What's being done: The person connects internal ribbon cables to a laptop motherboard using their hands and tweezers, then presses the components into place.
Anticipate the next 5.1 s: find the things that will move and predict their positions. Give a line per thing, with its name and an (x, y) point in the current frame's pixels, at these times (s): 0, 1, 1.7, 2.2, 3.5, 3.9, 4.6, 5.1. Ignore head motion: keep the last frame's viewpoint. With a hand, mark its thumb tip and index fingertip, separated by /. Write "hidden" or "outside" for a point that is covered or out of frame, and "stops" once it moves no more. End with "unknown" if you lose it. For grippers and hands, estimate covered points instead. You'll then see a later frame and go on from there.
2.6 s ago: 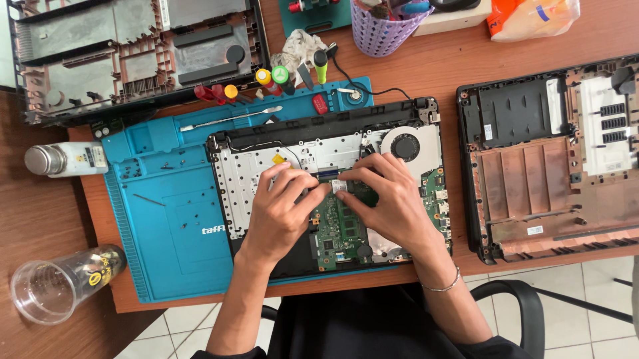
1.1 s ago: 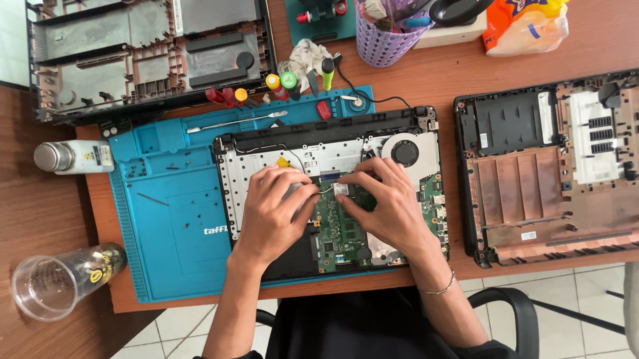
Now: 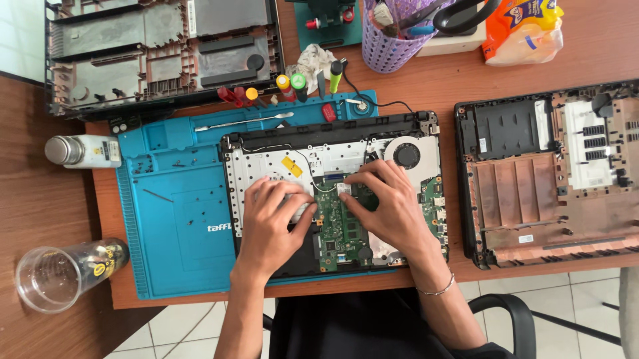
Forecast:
left hand: (313, 205)/(308, 202) (318, 221)/(312, 203) (256, 219)/(235, 195) (263, 221)/(245, 203) (254, 223)/(237, 204) (327, 207)/(323, 186) (384, 198)/(385, 163) (386, 199)/(393, 169)
right hand: (342, 196)/(347, 182) (369, 199)/(371, 184) (409, 204)/(429, 162) (411, 208)/(432, 162) (420, 198)/(435, 161) (419, 199)/(433, 163) (420, 197)/(434, 158) (426, 190)/(436, 155)

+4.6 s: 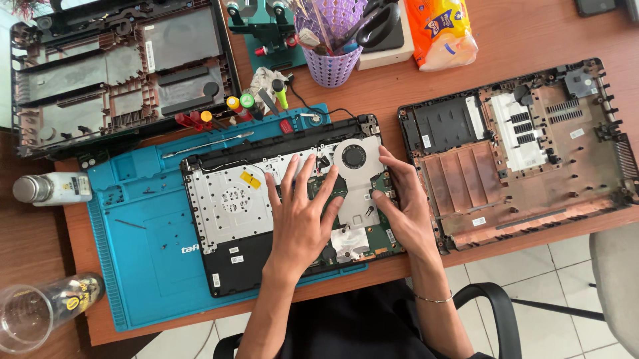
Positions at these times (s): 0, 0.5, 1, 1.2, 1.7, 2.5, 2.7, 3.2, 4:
left hand: (341, 201)/(337, 168) (343, 202)/(345, 173) (334, 206)/(327, 172) (313, 214)/(307, 185) (200, 247)/(187, 224) (191, 259)/(183, 232) (189, 260)/(175, 232) (181, 255)/(176, 235) (262, 176)/(262, 173)
right hand: (373, 196)/(380, 159) (377, 189)/(381, 156) (380, 186)/(387, 151) (376, 184)/(384, 145) (375, 195)/(390, 156) (375, 199)/(387, 159) (376, 197)/(386, 158) (362, 199)/(365, 169) (319, 163)/(318, 141)

